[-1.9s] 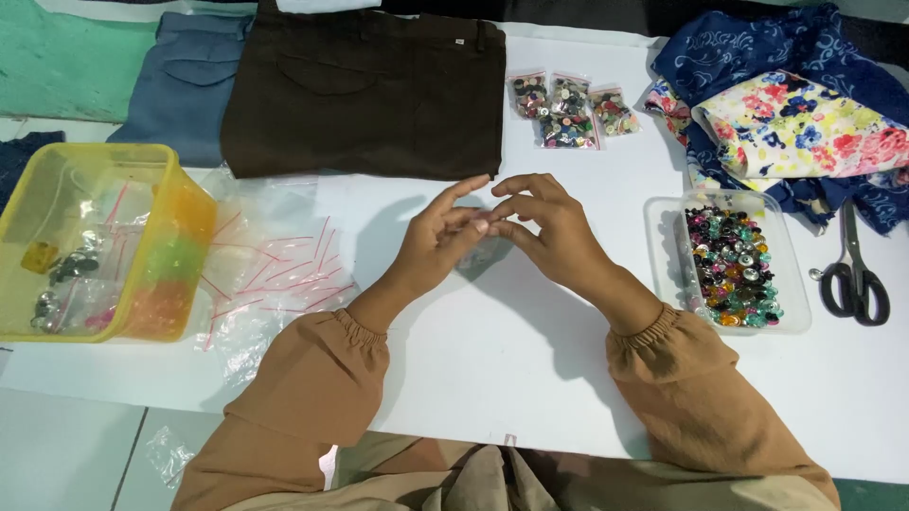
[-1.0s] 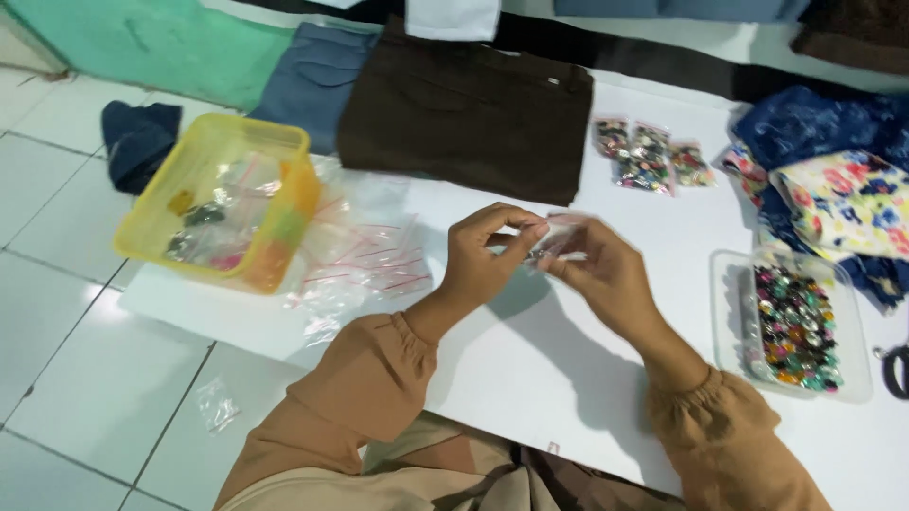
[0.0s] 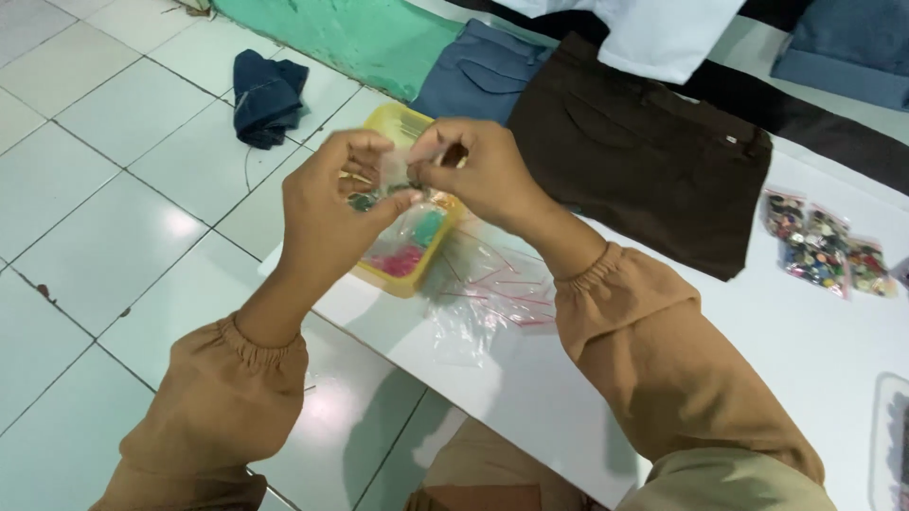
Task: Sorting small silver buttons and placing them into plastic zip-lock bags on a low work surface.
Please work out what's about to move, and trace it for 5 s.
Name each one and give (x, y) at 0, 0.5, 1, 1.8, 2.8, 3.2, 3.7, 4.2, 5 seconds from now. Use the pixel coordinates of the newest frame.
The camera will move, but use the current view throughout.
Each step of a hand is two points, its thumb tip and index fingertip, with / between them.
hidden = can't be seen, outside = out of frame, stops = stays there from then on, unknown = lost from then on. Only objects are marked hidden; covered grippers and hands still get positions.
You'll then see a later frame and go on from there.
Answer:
small zip-lock bag filled with buttons: (401, 182) (382, 183) (396, 185) hidden hidden hidden hidden hidden hidden
small silver button: hidden hidden hidden hidden hidden outside outside outside (709, 308)
small silver button: hidden hidden hidden hidden hidden hidden outside outside (716, 312)
left hand: (413, 191)/(387, 142) (356, 183)/(363, 183) (358, 188)/(373, 184) (783, 371)/(793, 372) outside outside outside (898, 410)/outside (691, 308)/(703, 306)
right hand: (407, 176)/(409, 159) (412, 183)/(400, 187) (427, 171)/(410, 181) (833, 401)/(817, 386) outside outside outside outside (720, 316)/(717, 306)

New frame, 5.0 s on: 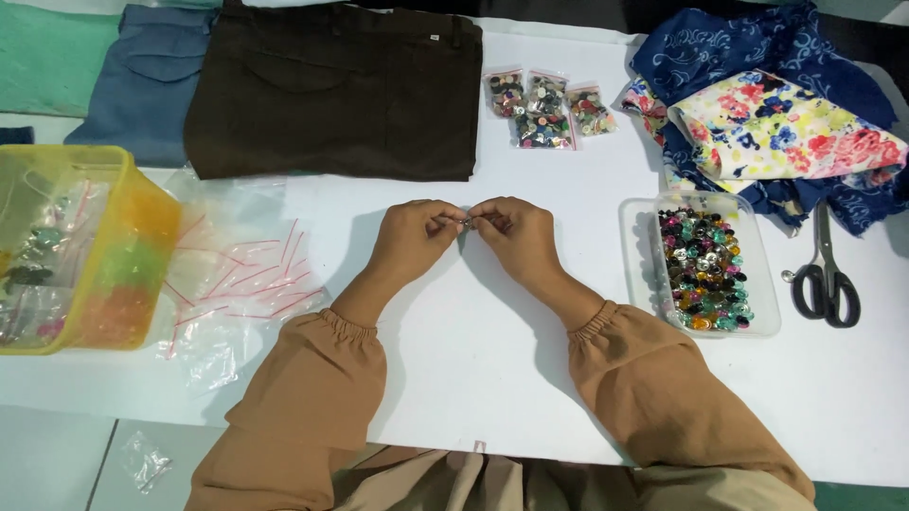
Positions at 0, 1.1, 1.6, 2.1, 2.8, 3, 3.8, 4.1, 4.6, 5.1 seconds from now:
small silver button: hidden hidden hidden hidden hidden hidden hidden hidden (597, 236) (470, 232)
left hand: (452, 228)/(461, 222) (661, 243)/(676, 233) (684, 224)/(687, 226) (680, 230)/(675, 235) (678, 211)/(675, 213) (679, 219)/(678, 221) (692, 222)/(690, 224) (696, 227)/(696, 227) (591, 236)/(596, 231) (460, 235)/(461, 231)
right hand: (479, 224)/(473, 216) (745, 210)/(734, 194) (719, 241)/(719, 225) (722, 233)/(713, 217) (696, 261)/(697, 237) (709, 242)/(704, 220) (719, 243)/(726, 231) (713, 247)/(717, 238) (683, 221)/(694, 216) (499, 236)/(497, 232)

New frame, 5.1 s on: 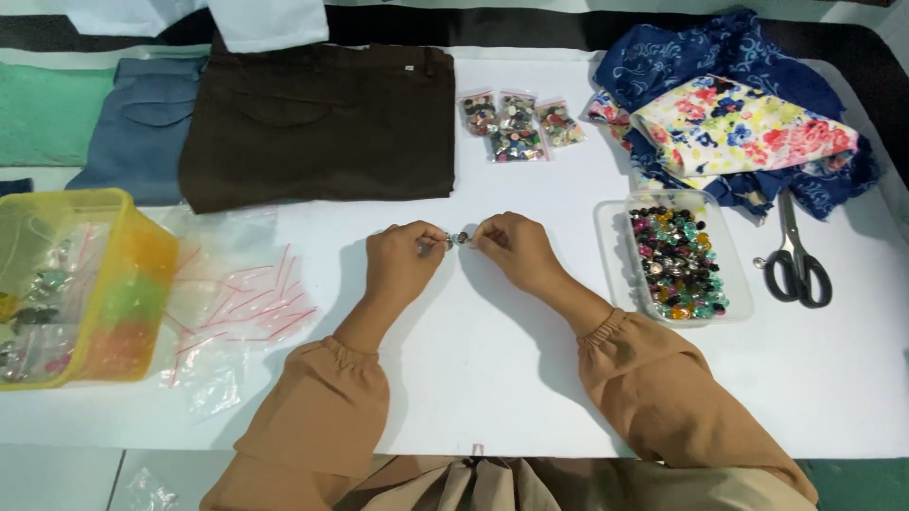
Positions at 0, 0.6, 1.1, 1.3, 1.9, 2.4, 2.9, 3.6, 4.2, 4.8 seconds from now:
left hand: (441, 246)/(441, 241) (449, 234)/(451, 221) (609, 261)/(619, 251) (671, 285)/(671, 288) (662, 284)/(667, 278) (677, 272)/(683, 260) (668, 247)/(670, 245) (664, 250)/(670, 248) (666, 251)/(671, 249) (655, 257)/(663, 251)
right hand: (478, 243)/(476, 240) (491, 244)/(485, 237) (687, 249)/(679, 234) (719, 285)/(702, 276) (711, 296)/(698, 277) (716, 268)/(699, 246) (696, 267)/(692, 252) (677, 294)/(672, 278) (689, 279)/(683, 264) (682, 278)/(684, 266)

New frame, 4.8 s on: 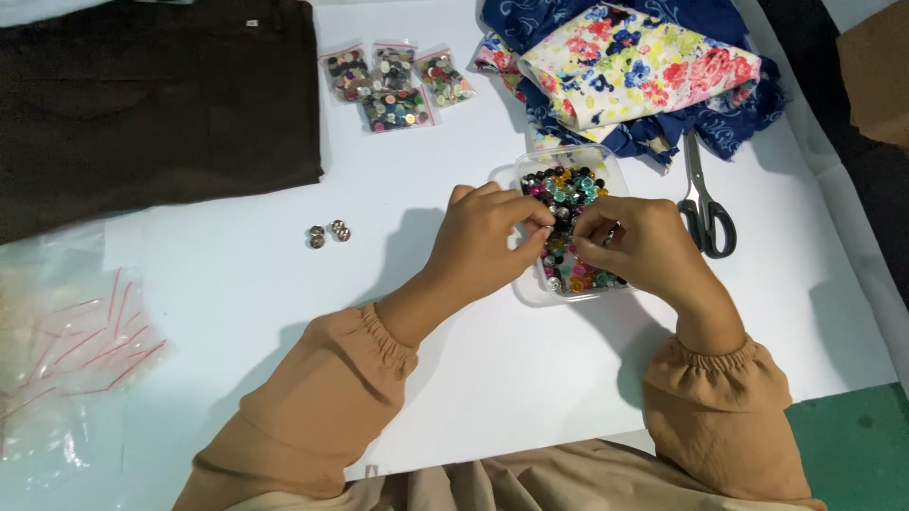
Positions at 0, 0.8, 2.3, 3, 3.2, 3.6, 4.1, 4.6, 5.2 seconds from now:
small silver button: (550, 227) (314, 248) stops
small silver button: (571, 243) (339, 236) (344, 243) stops
left hand: (540, 233)/(546, 226) (313, 251)/(316, 245) (567, 230)/(573, 216) (562, 233)/(565, 221) (570, 222)/(575, 212) (573, 219)/(579, 208) (571, 210)/(573, 205) (566, 207)/(571, 202) (561, 207)/(568, 210)
right hand: (574, 251)/(575, 236) (359, 235)/(348, 232) (594, 222)/(593, 207) (584, 233)/(582, 220) (585, 223)/(583, 212) (588, 218)/(589, 204) (593, 222)/(589, 212) (587, 222)/(582, 212) (615, 264)/(622, 244)

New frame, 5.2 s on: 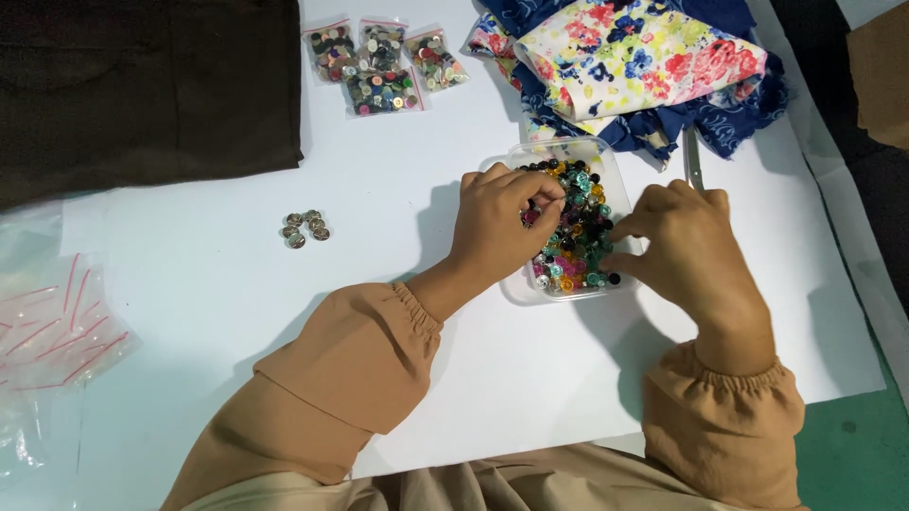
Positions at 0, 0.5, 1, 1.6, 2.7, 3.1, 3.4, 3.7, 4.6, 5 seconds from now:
small silver button: hidden hidden hidden hidden hidden hidden hidden (552, 227) (296, 246) (299, 244)
small silver button: hidden hidden hidden hidden hidden hidden hidden (559, 248) (314, 235) (316, 243)
left hand: (552, 203)/(558, 206) (558, 210)/(560, 207) (559, 210)/(562, 209) (560, 211)/(564, 211) (559, 210)/(565, 207) (557, 210)/(562, 208) (560, 214)/(566, 210) (548, 230)/(553, 226) (290, 257)/(292, 246) (295, 258)/(292, 239)
right hand: (605, 263)/(612, 243) (603, 216)/(595, 207) (578, 249)/(577, 225) (575, 231)/(576, 218) (576, 228)/(567, 217) (555, 288)/(558, 273) (554, 288)/(553, 279) (567, 248)/(557, 239) (322, 231)/(309, 223) (327, 244)/(319, 239)

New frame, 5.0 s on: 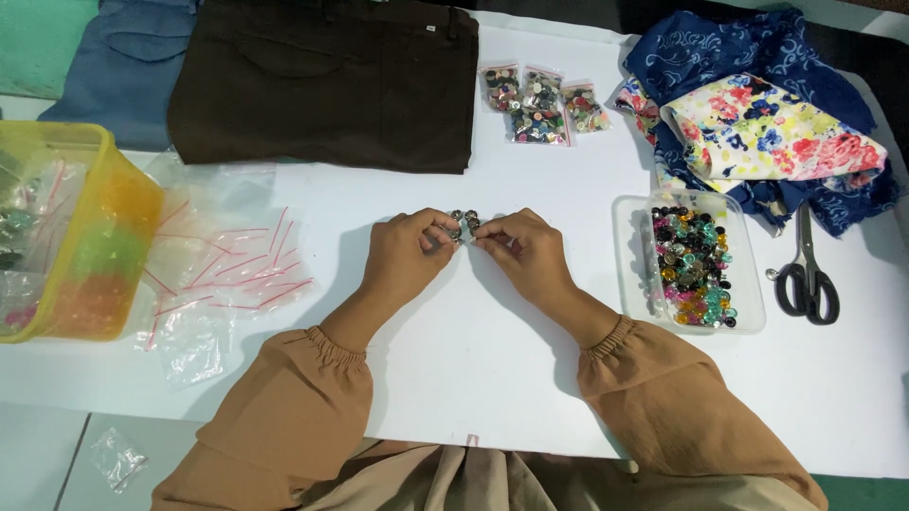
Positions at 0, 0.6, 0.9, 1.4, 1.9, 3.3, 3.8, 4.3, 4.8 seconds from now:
empty clear zip-lock bag: (193, 352) (193, 352) (193, 352) (195, 349) (197, 345) (457, 223) (451, 204) (455, 221) (456, 235)
left hand: (449, 246)/(453, 230) (445, 237)/(446, 222) (426, 218)/(426, 201) (228, 292)/(214, 252) (202, 360)/(164, 306) (447, 212)/(434, 201) (444, 200)/(435, 198) (444, 217)/(438, 225) (476, 235)/(467, 190)
right hand: (482, 240)/(479, 234) (490, 230)/(490, 225) (492, 217)/(492, 218) (300, 294)/(293, 293) (195, 355)/(187, 329) (447, 203)/(435, 176) (478, 181)/(470, 162) (461, 222)/(452, 214) (464, 223)/(453, 215)

